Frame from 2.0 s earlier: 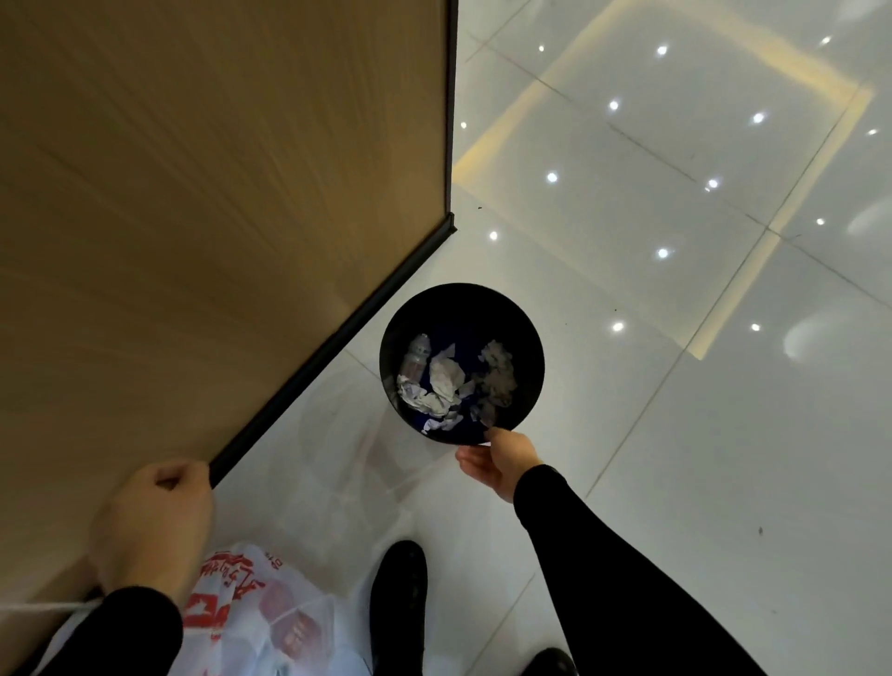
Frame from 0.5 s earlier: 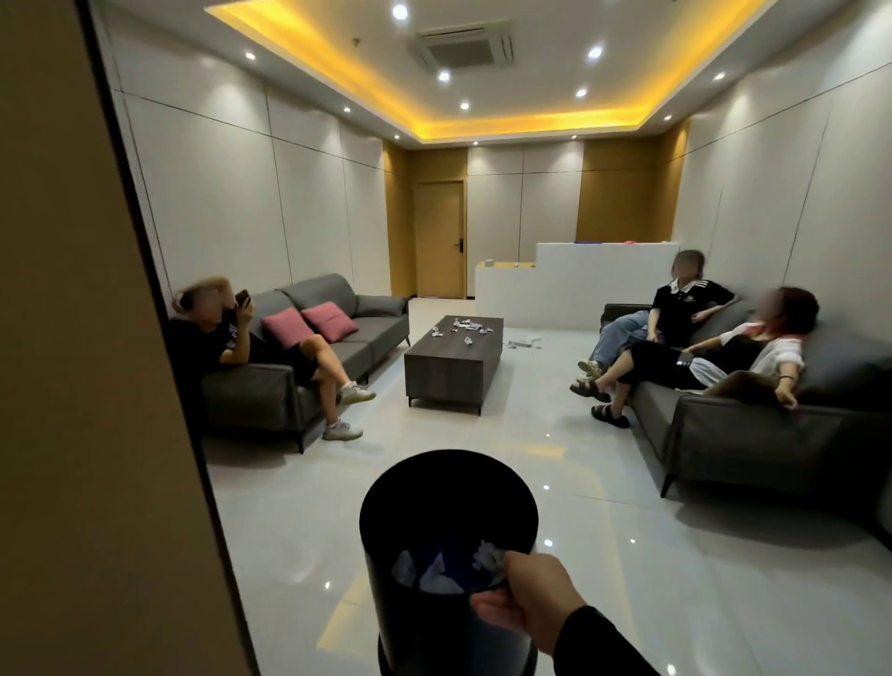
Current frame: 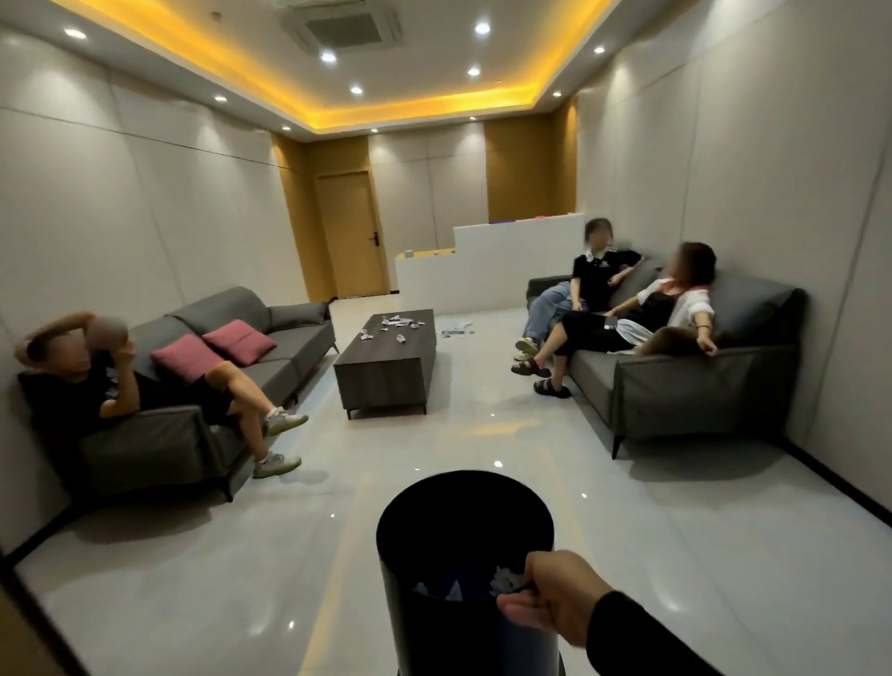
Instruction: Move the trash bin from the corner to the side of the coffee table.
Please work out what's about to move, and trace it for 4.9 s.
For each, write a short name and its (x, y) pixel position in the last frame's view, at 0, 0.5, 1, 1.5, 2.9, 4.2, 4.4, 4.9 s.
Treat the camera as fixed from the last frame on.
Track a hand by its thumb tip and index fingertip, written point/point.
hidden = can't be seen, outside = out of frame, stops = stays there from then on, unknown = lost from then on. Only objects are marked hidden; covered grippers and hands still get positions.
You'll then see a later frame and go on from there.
black round trash bin: hidden hidden (482, 405) (484, 365) (461, 296) (450, 282) (449, 283) (446, 297)

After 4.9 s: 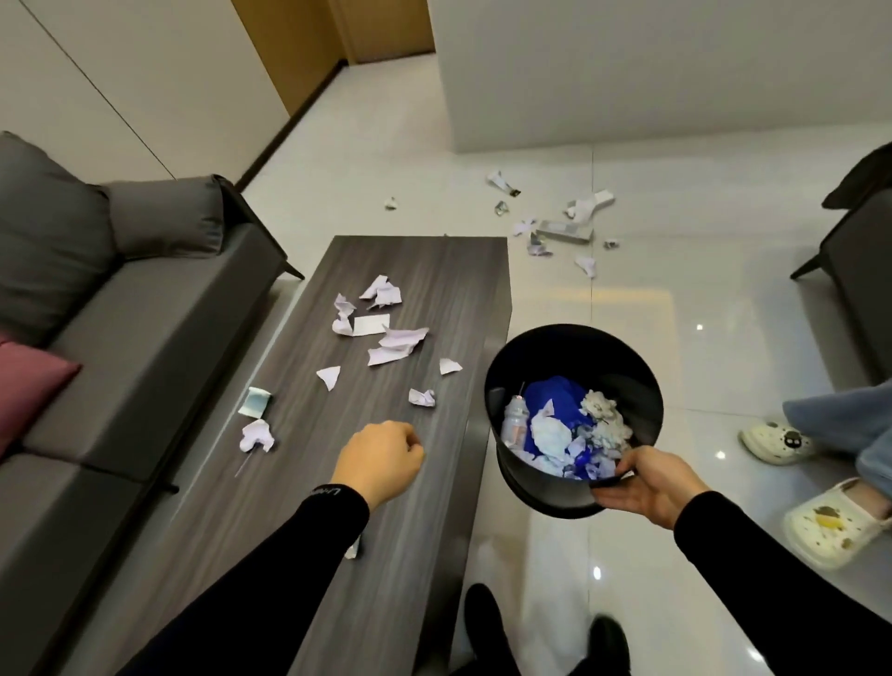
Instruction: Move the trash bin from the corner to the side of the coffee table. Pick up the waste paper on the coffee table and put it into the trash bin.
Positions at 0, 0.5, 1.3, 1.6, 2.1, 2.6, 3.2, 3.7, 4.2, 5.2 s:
black round trash bin: (571, 418) (566, 449) (559, 479) stops
crushed blue and white paper cup: (351, 549) (351, 549) (351, 549) (351, 549) (346, 536) (341, 523) (280, 410) (245, 406) (257, 411) (277, 392)
blue and white paper cup: (255, 401) (255, 401) (255, 401) (255, 401) (255, 401) (255, 401) (255, 401) (245, 400) (259, 404) (285, 383)
crumpled white paper: (256, 436) (256, 436) (256, 436) (256, 436) (256, 436) (256, 436) (256, 436) (261, 433) (220, 469) (266, 434)
thin clear straw: (243, 464) (243, 464) (243, 464) (243, 464) (243, 464) (243, 464) (243, 464) (243, 464) (243, 464) (258, 414)
left hand: (414, 442)/(421, 445) (500, 469)/(500, 475) (509, 483)/(510, 488) (507, 462)/(513, 466) (354, 482)/(357, 479) (342, 531)/(334, 534) (252, 451)/(253, 447) (261, 437)/(252, 432) (221, 466)/(221, 469) (256, 433)/(252, 440)
right hand: (621, 479)/(609, 457) (603, 488)/(594, 478) (588, 514)/(585, 509) (580, 442)/(586, 437) (413, 421)/(406, 415) (351, 488)/(350, 480) (268, 423)/(274, 419) (253, 411)/(228, 395) (261, 410)/(254, 400) (285, 394)/(281, 387)

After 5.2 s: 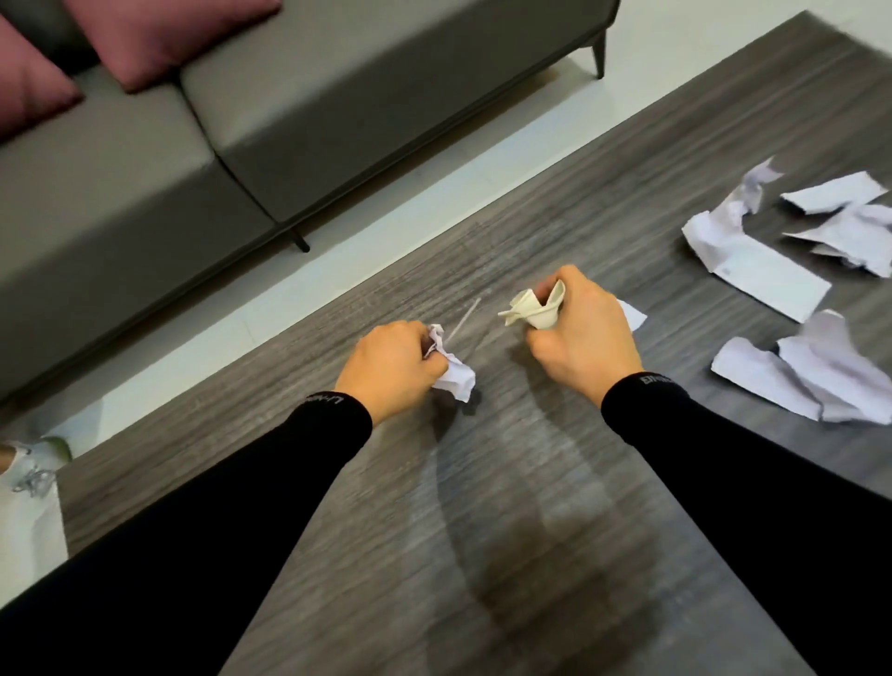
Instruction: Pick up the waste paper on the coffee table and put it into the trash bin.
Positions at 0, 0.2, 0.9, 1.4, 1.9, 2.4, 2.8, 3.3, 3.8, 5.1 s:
crushed blue and white paper cup: (527, 309) (673, 354) outside outside hidden hidden hidden hidden hidden hidden
blue and white paper cup: (549, 300) (720, 358) outside outside hidden hidden hidden hidden hidden hidden
crumpled white paper: (450, 371) (543, 384) outside outside hidden hidden hidden hidden hidden hidden
thin clear straw: (461, 322) (550, 324) outside hidden hidden hidden hidden hidden hidden hidden
small crumpled paper wad: (784, 546) (784, 546) (784, 546) (784, 546) (784, 546) (808, 549) (661, 312) (636, 295) hidden hidden
large torn paper pieces: (806, 374) (806, 374) (806, 374) (806, 374) (806, 374) (806, 374) (775, 360) (804, 315) (880, 221) (843, 272)
twisted crumpled paper: (728, 216) (728, 216) (728, 216) (728, 216) (728, 216) (728, 216) (728, 216) (728, 216) (743, 190) (743, 215)
flat white paper card: (771, 277) (771, 277) (771, 277) (771, 277) (771, 277) (771, 277) (771, 277) (771, 277) (771, 277) (746, 269)
folded paper scraps: (846, 223) (846, 223) (846, 223) (846, 223) (846, 223) (846, 223) (846, 223) (846, 223) (846, 223) (864, 204)
left hand: (435, 351)/(422, 363) (522, 363)/(512, 380) outside outside (808, 533)/(785, 491) (826, 541)/(788, 523) (662, 308)/(644, 306) (629, 290)/(636, 287) (805, 248)/(728, 208) (735, 229)/(740, 217)
right hand: (534, 322)/(539, 306) (659, 375)/(690, 349) outside outside outside outside/(890, 510) (815, 328)/(840, 361) (837, 319)/(835, 319) (813, 242)/outside (862, 226)/(863, 215)

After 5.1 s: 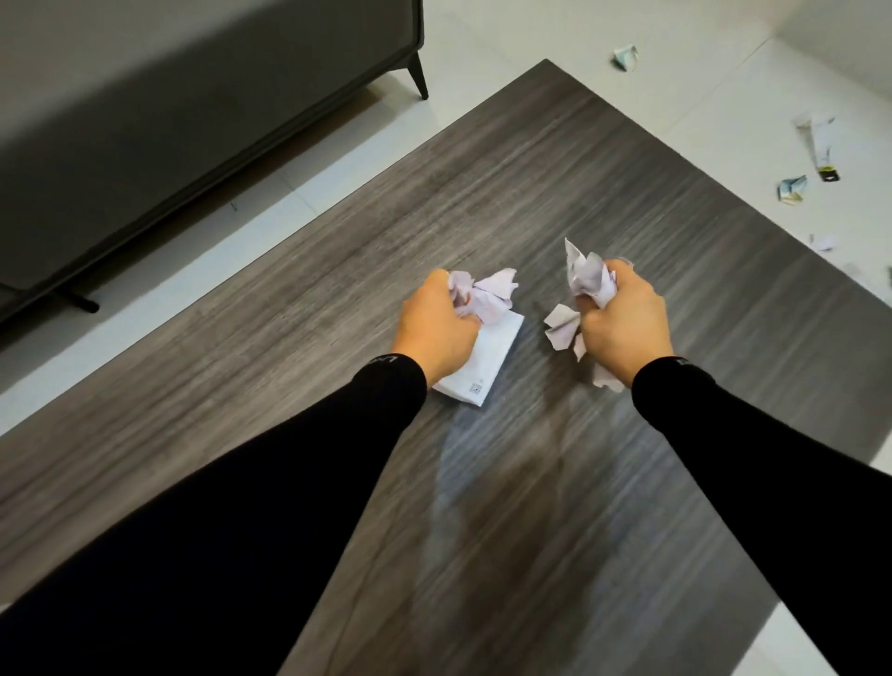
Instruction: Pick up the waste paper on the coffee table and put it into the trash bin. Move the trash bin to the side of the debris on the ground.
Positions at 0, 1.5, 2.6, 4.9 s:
large torn paper pieces: (585, 342) outside hidden hidden
twisted crumpled paper: (482, 293) outside hidden hidden
flat white paper card: (482, 358) outside outside hidden
folded paper scraps: (590, 276) outside hidden hidden
left hand: (472, 311)/(470, 301) outside outside unknown
right hand: (585, 303)/(585, 291) outside outside unknown

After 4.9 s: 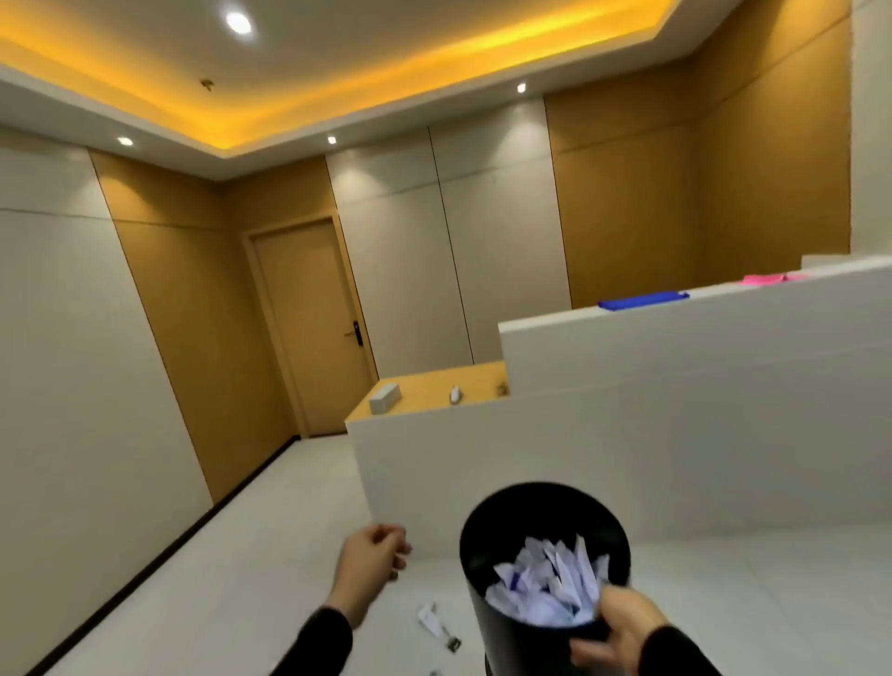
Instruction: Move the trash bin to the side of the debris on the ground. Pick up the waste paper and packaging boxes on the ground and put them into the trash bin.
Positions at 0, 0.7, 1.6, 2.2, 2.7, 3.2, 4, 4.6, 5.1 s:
black round trash bin: hidden (526, 522) (506, 498) (527, 580) (541, 636) (540, 650) (518, 647) stops

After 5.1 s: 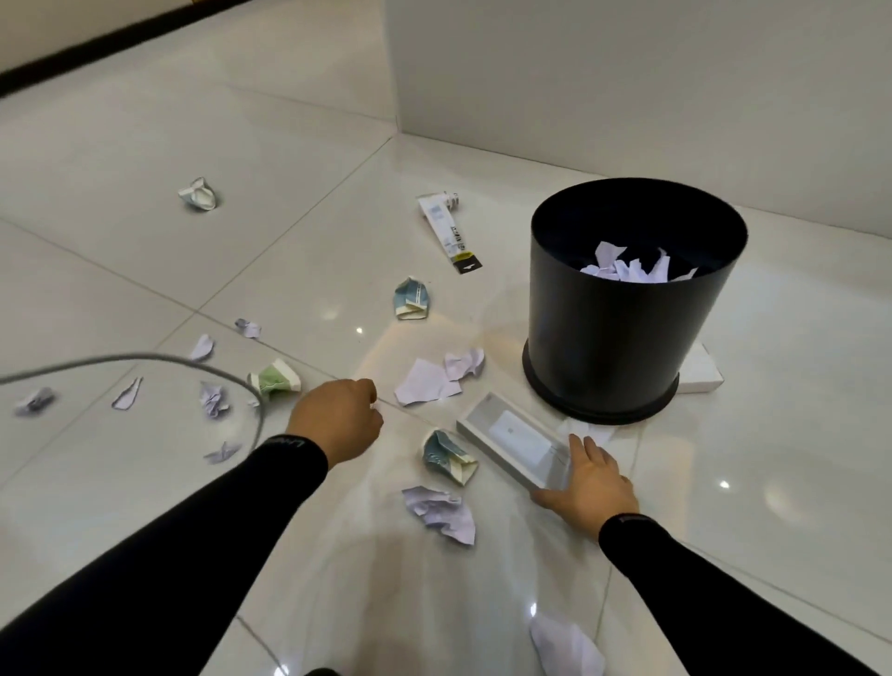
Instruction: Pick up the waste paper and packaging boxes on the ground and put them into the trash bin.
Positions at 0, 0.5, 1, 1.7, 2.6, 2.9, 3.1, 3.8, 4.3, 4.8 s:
long white windowed packaging box: (523, 446) (534, 437) (585, 367) (661, 161) (620, 240) stops
crushed teal paper cup: (449, 456) (454, 459) (427, 291) hidden hidden hidden hidden hidden hidden hidden
crumpled white paper: (440, 513) (457, 517) (428, 305) hidden hidden hidden hidden hidden hidden hidden
white paper slip: (585, 431) (640, 440) (731, 455) (611, 277) hidden hidden hidden hidden hidden hidden
crumpled paper ball: (683, 589) (683, 589) (683, 589) (683, 589) (683, 589) (683, 589) (675, 565) (675, 392) (700, 329) (744, 219)
white cardboard box tray: (698, 369) (698, 369) (698, 369) (698, 369) (698, 369) (698, 369) (698, 369) (763, 364) (815, 360) (677, 254)
left hand: (371, 402)/(368, 391) (448, 518)/(462, 439) (450, 299)/(432, 290) (598, 216)/(597, 226) (620, 251)/(619, 245) (637, 238)/(637, 231) (632, 233)/(633, 228) (606, 244)/(615, 248) (619, 269)/(619, 281) (518, 188)/(530, 200)
right hand: (528, 488)/(573, 432) (536, 477)/(578, 431) (608, 412)/(628, 372) (634, 200)/(682, 185) (709, 260)/(698, 263) (673, 539)/(714, 517) (659, 575)/(670, 561) (680, 407)/(670, 375) (851, 423)/outside (775, 222)/(745, 205)

